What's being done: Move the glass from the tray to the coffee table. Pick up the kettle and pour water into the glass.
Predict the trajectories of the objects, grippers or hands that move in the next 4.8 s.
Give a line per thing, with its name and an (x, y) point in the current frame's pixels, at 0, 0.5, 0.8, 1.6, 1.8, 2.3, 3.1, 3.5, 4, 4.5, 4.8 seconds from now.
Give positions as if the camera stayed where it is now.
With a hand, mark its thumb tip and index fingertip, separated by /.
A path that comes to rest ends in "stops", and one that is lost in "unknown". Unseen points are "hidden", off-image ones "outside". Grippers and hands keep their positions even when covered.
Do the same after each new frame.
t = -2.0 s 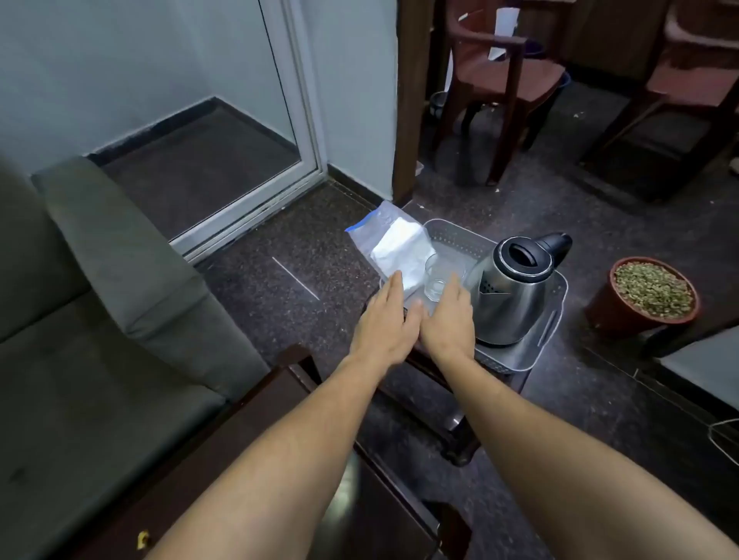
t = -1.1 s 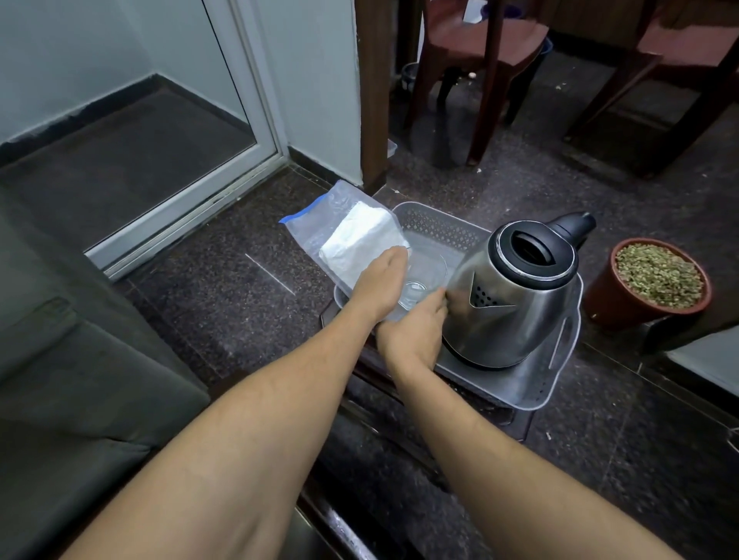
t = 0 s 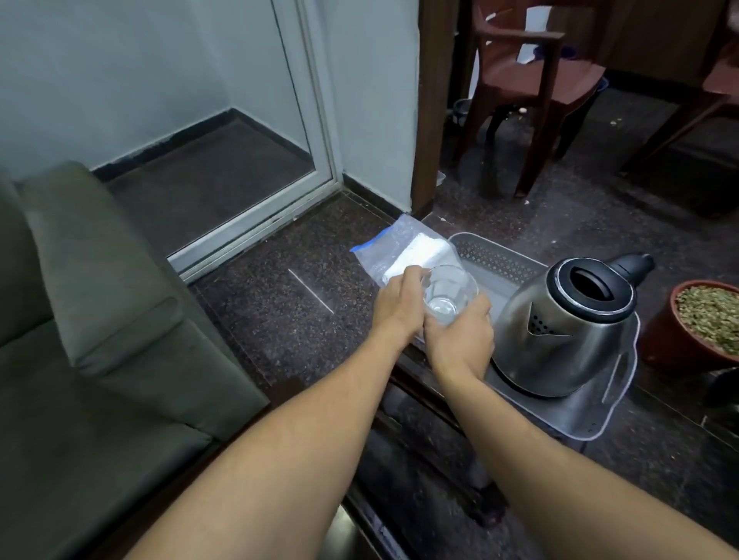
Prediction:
clear drinking glass: (447, 294) (303, 326) (62, 486) outside outside outside outside outside outside stops
left hand: (417, 270)/(437, 278) (230, 321)/(283, 299) outside/(23, 476) outside outside outside outside outside outside (721, 529)/(599, 425) (665, 391)/(571, 335)
right hand: (424, 309)/(466, 301) (277, 358)/(333, 317) (25, 538)/(115, 453) outside outside outside outside outside outside outside/(667, 443) (704, 367)/(686, 405)

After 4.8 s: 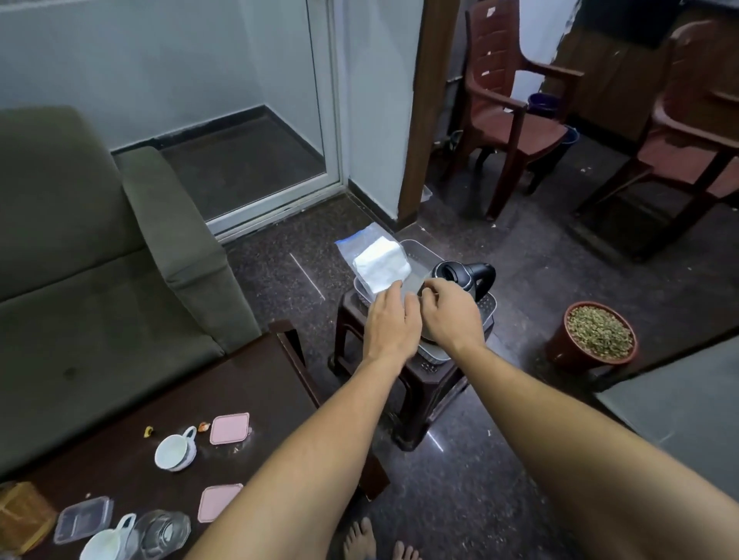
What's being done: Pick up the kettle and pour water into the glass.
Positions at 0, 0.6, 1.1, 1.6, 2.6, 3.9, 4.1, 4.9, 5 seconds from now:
steel kettle with black handle: (460, 284) (447, 304) (436, 311) (431, 311) (430, 294) (235, 393) (222, 414) (244, 491) (250, 495)
left hand: (410, 293)/(400, 280) (442, 308)/(427, 295) (444, 295)/(415, 288) (428, 272)/(433, 277) (426, 264)/(425, 252) (97, 477)/(115, 421) (77, 510)/(90, 452) outside outside
right hand: (432, 292)/(428, 305) (473, 280)/(472, 263) (472, 292)/(474, 274) (461, 302)/(469, 301) (461, 295)/(465, 298) (210, 450)/(234, 443) (190, 479)/(216, 467) outside outside

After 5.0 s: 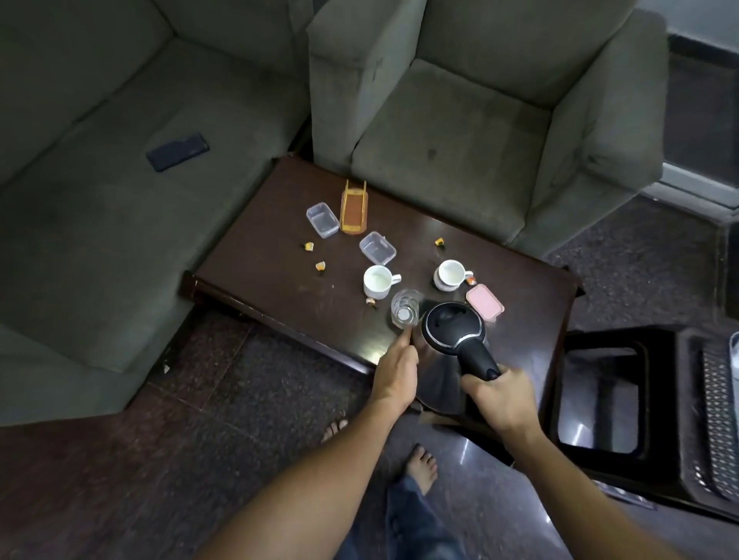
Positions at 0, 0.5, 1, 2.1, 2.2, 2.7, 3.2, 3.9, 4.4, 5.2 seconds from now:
left hand: (412, 358)/(420, 327) (406, 360)/(417, 342) (400, 365)/(408, 355) (403, 358)/(411, 349) (405, 354)/(411, 350) (409, 349)/(412, 347) (412, 351)/(416, 344) (412, 349)/(419, 339) (412, 349)/(419, 338) (415, 349)/(425, 341)
right hand: (468, 383)/(485, 398) (457, 383)/(467, 396) (450, 372)/(460, 386) (443, 356)/(447, 367) (442, 355)/(441, 357) (444, 354)/(452, 364) (445, 355)/(452, 365) stops

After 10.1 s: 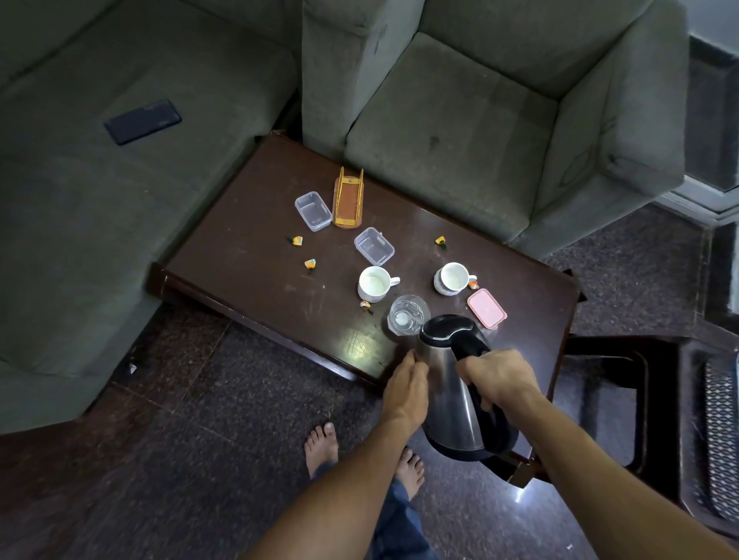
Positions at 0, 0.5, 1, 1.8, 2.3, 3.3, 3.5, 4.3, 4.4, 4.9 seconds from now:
left hand: (424, 366)/(435, 359) (421, 367)/(431, 358) (423, 367)/(431, 359) (421, 369)/(430, 358) (422, 369)/(430, 359) (420, 369)/(430, 362) (421, 368)/(431, 361) (422, 369)/(429, 359) (423, 368)/(430, 359) (419, 357)/(425, 345)

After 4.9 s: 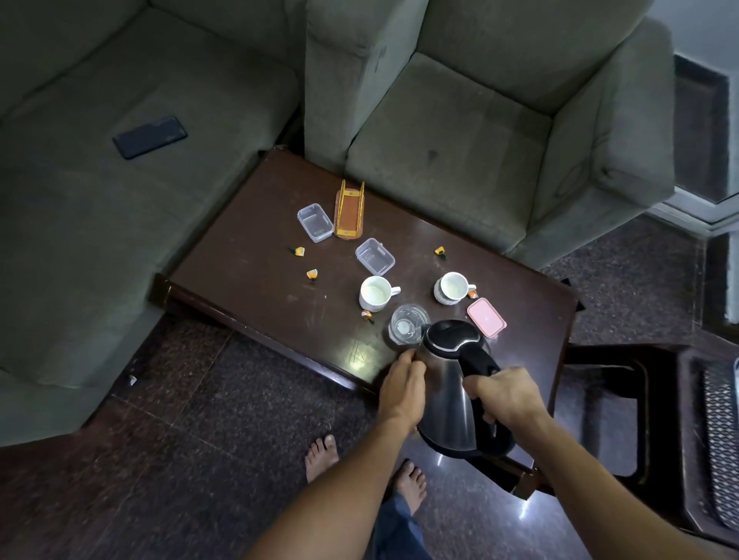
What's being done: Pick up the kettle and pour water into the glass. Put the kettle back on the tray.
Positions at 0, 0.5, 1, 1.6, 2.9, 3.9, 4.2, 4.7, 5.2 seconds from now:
steel kettle with black handle: (455, 388) (475, 378) (599, 419) outside outside outside outside stops
left hand: (421, 364)/(427, 353) (441, 337)/(451, 320) (585, 363)/(597, 374) outside outside outside outside outside outside
right hand: (473, 392)/(479, 402) (504, 423)/(521, 433) (653, 495)/(678, 512) outside outside outside outside outside outside

